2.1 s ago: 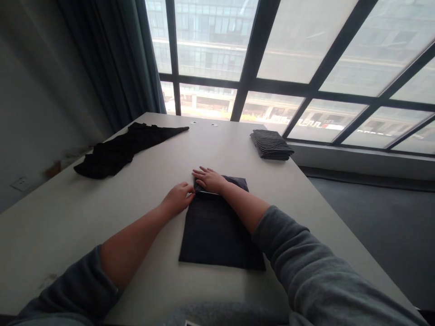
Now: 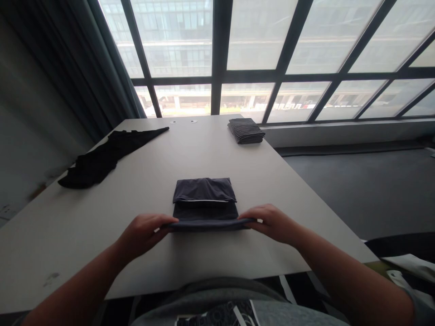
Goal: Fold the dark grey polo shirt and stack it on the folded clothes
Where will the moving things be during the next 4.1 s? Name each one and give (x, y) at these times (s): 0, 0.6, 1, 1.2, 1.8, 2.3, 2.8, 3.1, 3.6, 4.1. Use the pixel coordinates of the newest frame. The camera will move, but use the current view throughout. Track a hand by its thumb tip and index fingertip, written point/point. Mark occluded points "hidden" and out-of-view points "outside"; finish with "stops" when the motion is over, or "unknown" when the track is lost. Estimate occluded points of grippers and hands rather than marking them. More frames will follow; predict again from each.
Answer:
dark grey polo shirt: (205, 206) (204, 194) (203, 192) (204, 191) (203, 195) (203, 195) (204, 198) (204, 198) (201, 201) (200, 186)
left hand: (169, 227)/(177, 223) (180, 181)/(180, 181) (185, 182)/(188, 174) (201, 190)/(205, 181) (191, 189)/(190, 180) (182, 182)/(184, 181) (179, 182)/(181, 184) (194, 183)/(195, 179) (195, 187)/(198, 186) (175, 179)/(177, 179)
right hand: (245, 223)/(237, 222) (226, 180)/(225, 179) (219, 182)/(218, 173) (209, 191)/(208, 180) (210, 189)/(216, 176) (219, 183)/(220, 176) (220, 186)/(217, 178) (222, 185)/(218, 170) (224, 201)/(220, 200) (220, 173)/(215, 172)

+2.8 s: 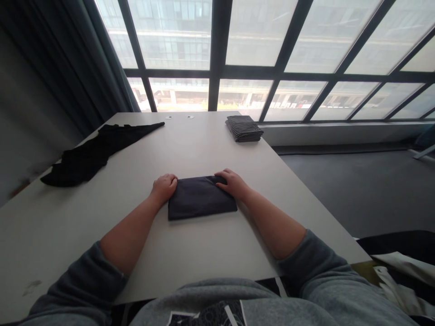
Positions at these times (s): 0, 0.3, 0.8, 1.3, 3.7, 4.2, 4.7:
dark grey polo shirt: (201, 197) (202, 197) (199, 202) (199, 186) (246, 125) stops
left hand: (175, 180)/(177, 182) (191, 181)/(192, 177) (192, 185)/(195, 184) (171, 176)/(173, 176) (170, 178)/(172, 177) (129, 169)/(128, 164) (73, 160)/(66, 159)
right hand: (218, 184)/(214, 176) (220, 183)/(216, 168) (222, 201)/(218, 199) (218, 171)/(213, 170) (245, 138)/(250, 132) (229, 161)/(227, 157) (228, 165)/(225, 161)

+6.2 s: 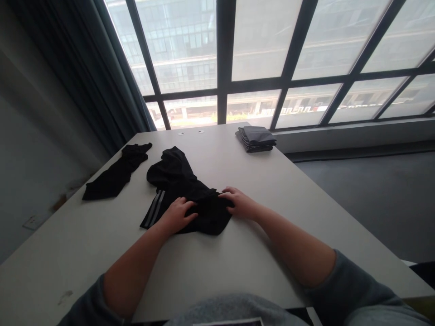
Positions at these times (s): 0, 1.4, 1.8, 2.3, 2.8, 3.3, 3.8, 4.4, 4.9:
black polo shirt with striped cuffs: (185, 195) (185, 189) (190, 193) (193, 201) (194, 203) (219, 242) (206, 233) (206, 240) (199, 240)
left hand: (196, 215)/(196, 206) (199, 218)/(197, 221) (198, 204)/(203, 204) (200, 211)/(206, 213) (198, 218)/(203, 198) (194, 206)/(199, 203) (158, 203)/(156, 208) (202, 214)/(203, 194) (196, 209)/(197, 210)
right hand: (228, 209)/(217, 198) (227, 191)/(225, 178) (215, 228)/(214, 183) (217, 204)/(215, 190) (217, 198)/(213, 201) (258, 174)/(246, 175) (239, 184)/(237, 182) (230, 209)/(218, 211) (221, 210)/(217, 200)

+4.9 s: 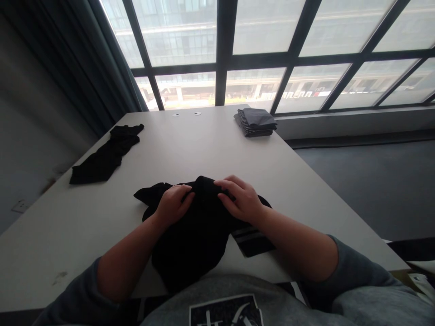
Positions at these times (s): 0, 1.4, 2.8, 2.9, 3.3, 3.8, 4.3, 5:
left hand: (192, 193)/(193, 194) (185, 182)/(183, 192) (190, 184)/(187, 184) (188, 183)/(185, 183) (183, 184)/(178, 186) (195, 196)/(193, 190) (188, 192)/(190, 196) (180, 192)/(179, 196)
right hand: (218, 194)/(214, 184) (224, 182)/(226, 185) (232, 182)/(227, 177) (232, 183)/(226, 182) stops

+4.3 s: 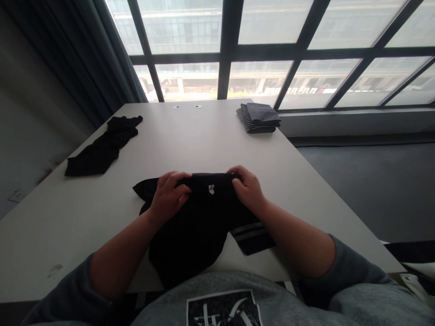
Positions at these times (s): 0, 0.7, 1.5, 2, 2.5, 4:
left hand: (187, 189)/(188, 193) (178, 189)/(178, 193) (187, 179)/(182, 173) (185, 185)/(187, 186) (187, 185)/(186, 178) (187, 182)/(190, 182)
right hand: (235, 181)/(227, 175) (234, 179)/(226, 178) (228, 183)/(221, 179) (235, 171)/(229, 171) (232, 174)/(227, 171) (223, 182)/(220, 170)

